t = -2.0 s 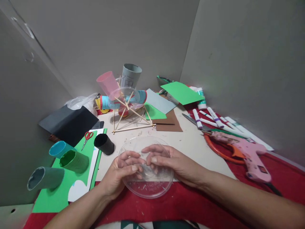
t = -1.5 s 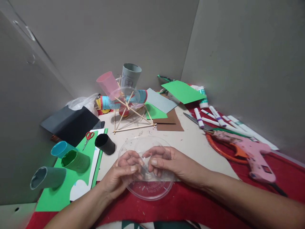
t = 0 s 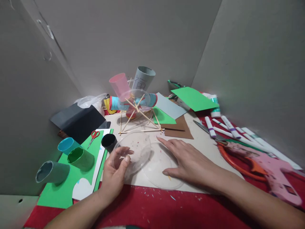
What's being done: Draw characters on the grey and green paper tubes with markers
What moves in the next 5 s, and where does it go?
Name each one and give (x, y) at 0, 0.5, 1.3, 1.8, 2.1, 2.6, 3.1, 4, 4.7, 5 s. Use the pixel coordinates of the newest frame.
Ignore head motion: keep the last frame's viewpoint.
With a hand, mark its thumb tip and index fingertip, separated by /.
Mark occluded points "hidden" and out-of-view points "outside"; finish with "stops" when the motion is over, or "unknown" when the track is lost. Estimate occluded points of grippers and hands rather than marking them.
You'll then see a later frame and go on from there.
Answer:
clear round plastic lid: (131, 155) (134, 155) (151, 171) (153, 171) (144, 180) (142, 174) (142, 171) (143, 172) stops
clear round plastic lid: (164, 167) (164, 167) (164, 167) (164, 167) (165, 171) (164, 176) (164, 178) (165, 181) stops
left hand: (130, 155)/(128, 151) (133, 157)/(132, 153) (153, 189)/(163, 185) (156, 191)/(160, 182) (139, 184)/(150, 173) (133, 156)/(131, 158) (134, 157)/(135, 157) (134, 155)/(137, 155) (133, 154)/(137, 152) (133, 155)/(135, 152)
right hand: (166, 168)/(158, 139) (169, 167)/(159, 140) (171, 163)/(159, 142) (172, 162)/(165, 144) (167, 162)/(165, 149) (163, 161)/(161, 148) (163, 161)/(161, 148) (164, 172)/(160, 147) (163, 169)/(160, 144) (163, 169)/(163, 152)

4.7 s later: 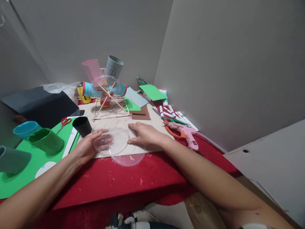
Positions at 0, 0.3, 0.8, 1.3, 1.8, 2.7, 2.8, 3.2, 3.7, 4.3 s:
clear round plastic lid: (111, 141) (111, 142) (108, 142) (112, 142) (111, 145) (113, 146) (114, 147) (112, 144) stops
clear round plastic lid: (128, 151) (127, 152) (126, 153) (132, 149) (137, 133) (126, 136) stops
pink hot glue gun: (188, 133) (188, 133) (188, 133) (188, 133) (188, 133) (188, 133) (188, 133) (188, 133) (184, 131) (185, 118)
left hand: (103, 132)/(107, 131) (103, 133)/(106, 130) (104, 133)/(106, 130) (104, 131)/(106, 131) (104, 134)/(104, 131) (105, 134)/(102, 129) (105, 134)/(101, 127) (105, 136)/(103, 126) (109, 140)/(107, 128) (110, 141)/(109, 130)
right hand: (128, 142)/(127, 125) (128, 142)/(129, 131) (125, 138)/(130, 130) (131, 129)/(135, 126) (137, 122)/(138, 123) (122, 147)/(118, 144) (121, 150)/(118, 145) (127, 142)/(127, 139) (185, 136)/(189, 129) (183, 121)/(188, 114)

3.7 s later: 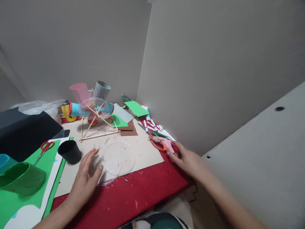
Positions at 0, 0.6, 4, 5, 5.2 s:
clear round plastic lid: (119, 158) (119, 158) (119, 158) (123, 154) (121, 155)
pink hot glue gun: (167, 145) (166, 133) (165, 137) stops
left hand: (102, 164)/(99, 151) (102, 165)/(100, 152) (108, 181)/(112, 165) (111, 187)/(110, 160) (106, 172)/(100, 152)
right hand: (169, 151)/(171, 143) (166, 136)/(168, 129) unknown

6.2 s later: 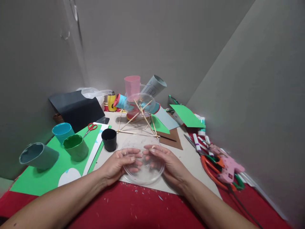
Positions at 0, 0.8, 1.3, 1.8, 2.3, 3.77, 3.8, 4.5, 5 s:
clear round plastic lid: (144, 165) (153, 169) (154, 170) (152, 169) (150, 176) (148, 190) (148, 190) (153, 194) (153, 194)
left hand: (139, 159)/(140, 152) (143, 161)/(143, 154) (144, 162)/(144, 156) (143, 162)/(143, 157) (139, 164)/(146, 156) (145, 173)/(149, 163) (145, 173)/(149, 163) (150, 178)/(154, 164) (152, 180)/(156, 167)
right hand: (149, 150)/(145, 149) (156, 155)/(149, 154) (156, 153)/(154, 158) (158, 153)/(152, 157) (153, 159)/(153, 166) (149, 163)/(153, 168) (149, 163)/(154, 169) (155, 167)/(157, 172) (156, 168)/(158, 173)

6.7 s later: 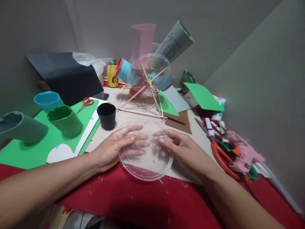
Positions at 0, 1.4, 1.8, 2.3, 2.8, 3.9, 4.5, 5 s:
clear round plastic lid: (146, 153) (149, 148) (151, 150) stops
black paper tube: (107, 116) (116, 111) (141, 124) (145, 128) (147, 130) (147, 128) stops
left hand: (140, 136)/(143, 129) (111, 106)/(107, 108) (138, 112)/(131, 115) (142, 114)/(136, 118) (144, 118)/(141, 122) (133, 130)/(138, 115) (135, 124)/(141, 114) (78, 108)/(76, 96)
right hand: (159, 138)/(157, 135) (161, 130)/(154, 124) (162, 131)/(154, 125) (164, 132)/(157, 125) (153, 146)/(150, 125) (156, 142)/(153, 122) (154, 140)/(153, 118) (153, 139)/(152, 120)

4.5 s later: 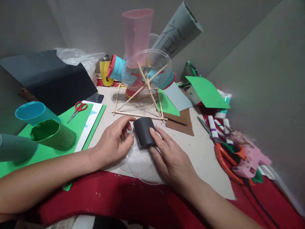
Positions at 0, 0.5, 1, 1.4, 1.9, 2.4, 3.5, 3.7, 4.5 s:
black paper tube: (145, 132) (145, 133) (145, 131) (146, 130) (147, 128) (148, 126) (142, 124) (142, 125) (149, 126)
green paper tube: (53, 135) (53, 135) (75, 139) (135, 159) (136, 155) (131, 146) (129, 148) (129, 148) (133, 147)
left hand: (130, 135)/(137, 122) (56, 134)/(53, 119) (66, 145)/(63, 149) (127, 153)/(124, 159) (128, 149)/(123, 155) (124, 144)/(123, 147) (123, 145)/(123, 147) (123, 145)/(124, 146) (125, 145)/(128, 145)
right hand: (152, 148)/(150, 128) (151, 148)/(149, 128) (151, 147)/(149, 129) (152, 145)/(150, 127) (153, 145)/(152, 125) (155, 144)/(154, 124) (138, 123)/(145, 100) (141, 122)/(140, 104) (148, 123)/(149, 108)

